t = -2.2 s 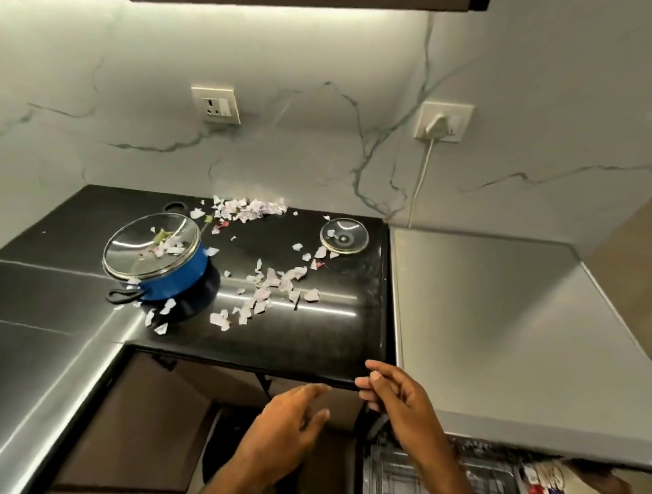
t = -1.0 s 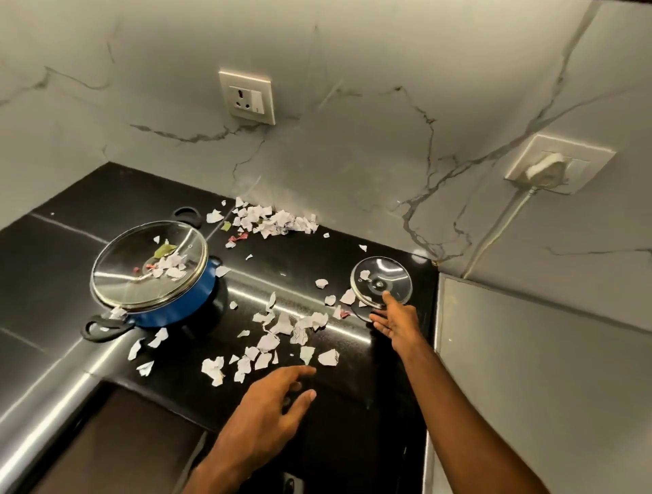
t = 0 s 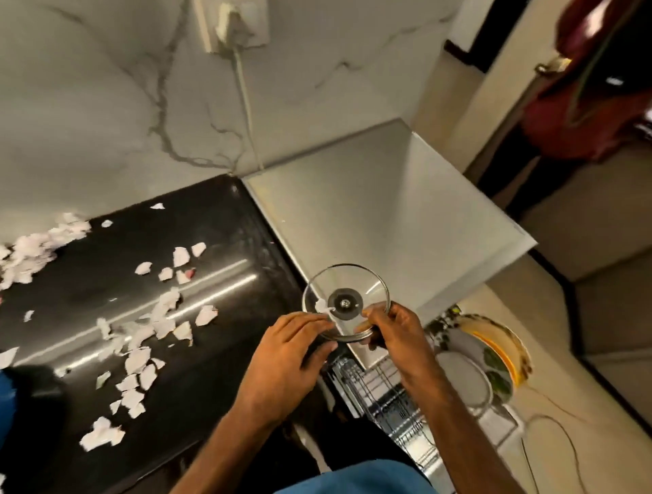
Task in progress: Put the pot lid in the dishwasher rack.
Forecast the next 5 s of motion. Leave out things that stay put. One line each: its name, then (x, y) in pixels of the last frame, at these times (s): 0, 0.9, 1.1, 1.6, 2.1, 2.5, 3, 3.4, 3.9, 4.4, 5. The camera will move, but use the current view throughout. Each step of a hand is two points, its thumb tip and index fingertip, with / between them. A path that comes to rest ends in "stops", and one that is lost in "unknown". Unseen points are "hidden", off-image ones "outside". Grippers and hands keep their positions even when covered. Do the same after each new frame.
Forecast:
small glass lid: (346, 303) (541, 388) (514, 365) (443, 317) (415, 304) (425, 302) (524, 322) hidden hidden hidden hidden
left hand: (333, 345)/(333, 321) (547, 445)/(546, 402) (495, 395)/(508, 379) (440, 329)/(440, 323) (408, 313)/(406, 309) (416, 324)/(416, 312) (505, 353)/(494, 328) (421, 411)/(409, 372) outside outside outside
right hand: (368, 313)/(364, 318) (546, 401)/(538, 408) (520, 372)/(509, 379) (454, 328)/(447, 332) (446, 362)/(438, 366) (460, 352)/(452, 354) (532, 347)/(520, 340) (476, 379)/(458, 371) (214, 486)/(198, 488) outside outside

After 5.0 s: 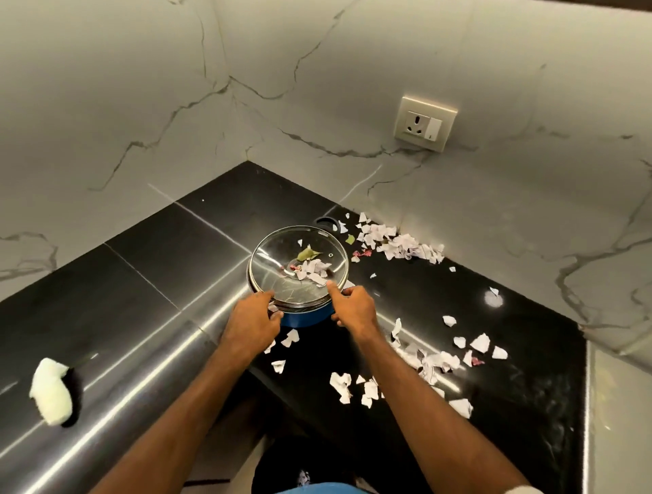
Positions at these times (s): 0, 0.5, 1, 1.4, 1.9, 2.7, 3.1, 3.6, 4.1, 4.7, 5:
large glass lid: (298, 267) (312, 278) (327, 272) (377, 285) (355, 313) (323, 380) (303, 398) (348, 461) outside outside outside
left hand: (280, 311)/(272, 292) (286, 295)/(280, 305) (322, 297)/(324, 278) (354, 321)/(365, 282) (321, 334)/(340, 317) (270, 436)/(286, 405) (259, 439)/(272, 421) (291, 491)/(314, 490) outside outside outside
right hand: (327, 280)/(337, 297) (356, 284)/(356, 289) (382, 290)/(382, 285) (431, 293)/(432, 286) (409, 327)/(422, 321) (334, 458)/(337, 459) (379, 417)/(389, 400) outside outside outside outside

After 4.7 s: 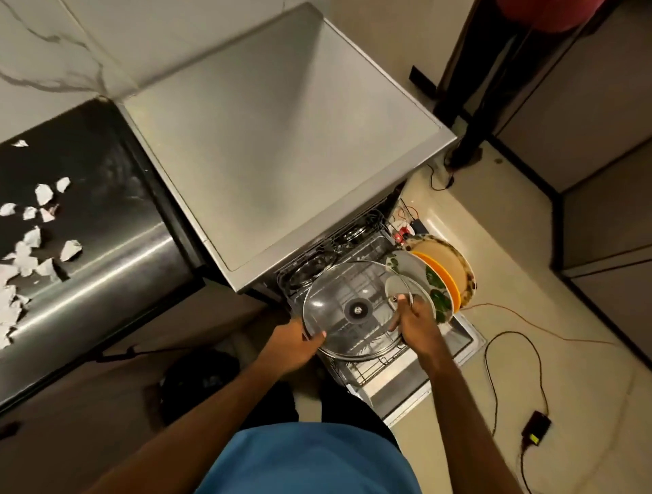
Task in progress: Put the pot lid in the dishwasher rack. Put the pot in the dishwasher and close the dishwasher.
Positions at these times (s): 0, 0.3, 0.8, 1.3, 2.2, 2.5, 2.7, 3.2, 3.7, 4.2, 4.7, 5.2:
large glass lid: (358, 310) (350, 305) (335, 289) (324, 284) stops
left hand: (328, 333)/(312, 326) (347, 346)/(340, 336) (328, 320)/(327, 309) (327, 316)/(326, 295) (285, 317)/(284, 283) (163, 368)/(147, 325) (62, 440)/(43, 397) outside outside outside outside outside
right hand: (402, 296)/(393, 307) (374, 296)/(374, 301) (349, 286)/(354, 290) (330, 284)/(339, 284) (287, 287)/(280, 285) (196, 329)/(184, 328) (116, 362)/(100, 366) outside outside outside outside outside

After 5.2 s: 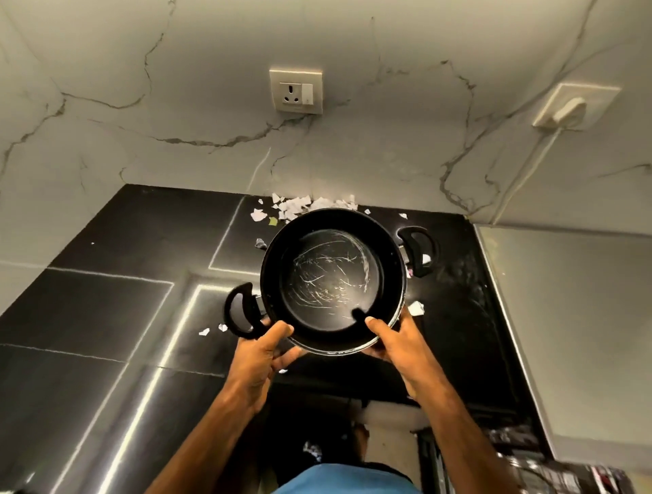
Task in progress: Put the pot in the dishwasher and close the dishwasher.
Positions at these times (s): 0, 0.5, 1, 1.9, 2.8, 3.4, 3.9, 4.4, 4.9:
blue pot with two black handles: (333, 282) (396, 373) (429, 402) outside outside outside outside outside outside
left hand: (292, 329)/(293, 321) (330, 432)/(341, 425) (364, 470)/(375, 459) outside outside outside outside outside outside
right hand: (368, 322)/(376, 299) (424, 479)/(427, 460) outside outside outside outside outside outside outside

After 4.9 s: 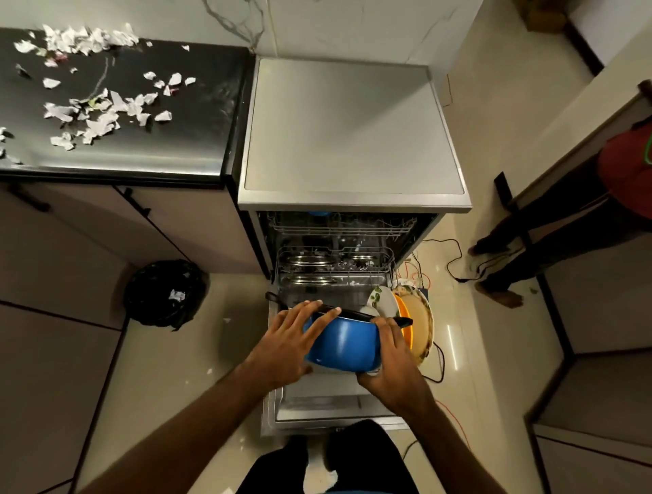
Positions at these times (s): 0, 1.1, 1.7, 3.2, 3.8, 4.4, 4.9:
blue pot with two black handles: (341, 337) (321, 316) (319, 220) stops
lower wire dishwasher rack: (334, 310) (334, 310) (333, 316) (329, 242) (329, 237) (330, 231) (330, 231)
left hand: (315, 371)/(332, 309) (303, 328)/(316, 294) (322, 379)/(321, 370) (321, 260)/(320, 258) (321, 253)/(320, 248) (330, 337)/(326, 311) (326, 421)/(332, 383)
right hand: (352, 374)/(371, 318) (335, 330)/(342, 296) (349, 384)/(346, 374) (348, 258)/(348, 259) (352, 248)/(349, 248) (350, 338)/(358, 316) (340, 424)/(345, 391)

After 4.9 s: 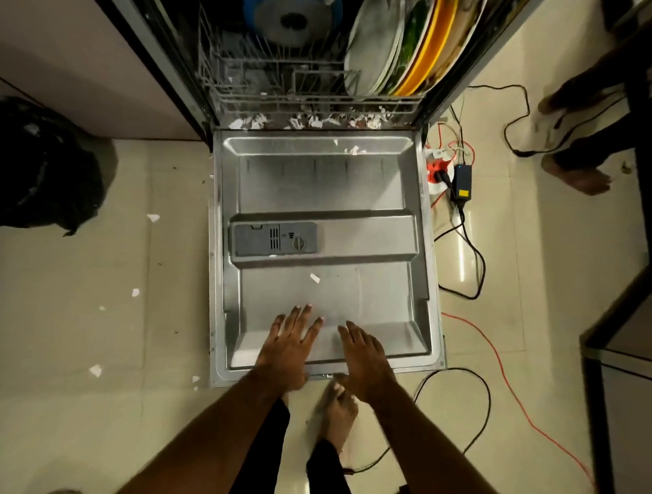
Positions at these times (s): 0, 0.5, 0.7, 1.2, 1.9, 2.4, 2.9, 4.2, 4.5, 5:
steel dishwasher door: (324, 255) (324, 251) (324, 249) (333, 267) (370, 41) outside outside hidden hidden hidden
left hand: (309, 373)/(320, 315) (298, 387)/(310, 341) (292, 373)/(311, 334) (285, 426)/(319, 336) unknown
right hand: (332, 376)/(342, 324) (323, 382)/(326, 337) (333, 378)/(329, 333) (340, 416)/(331, 337) unknown

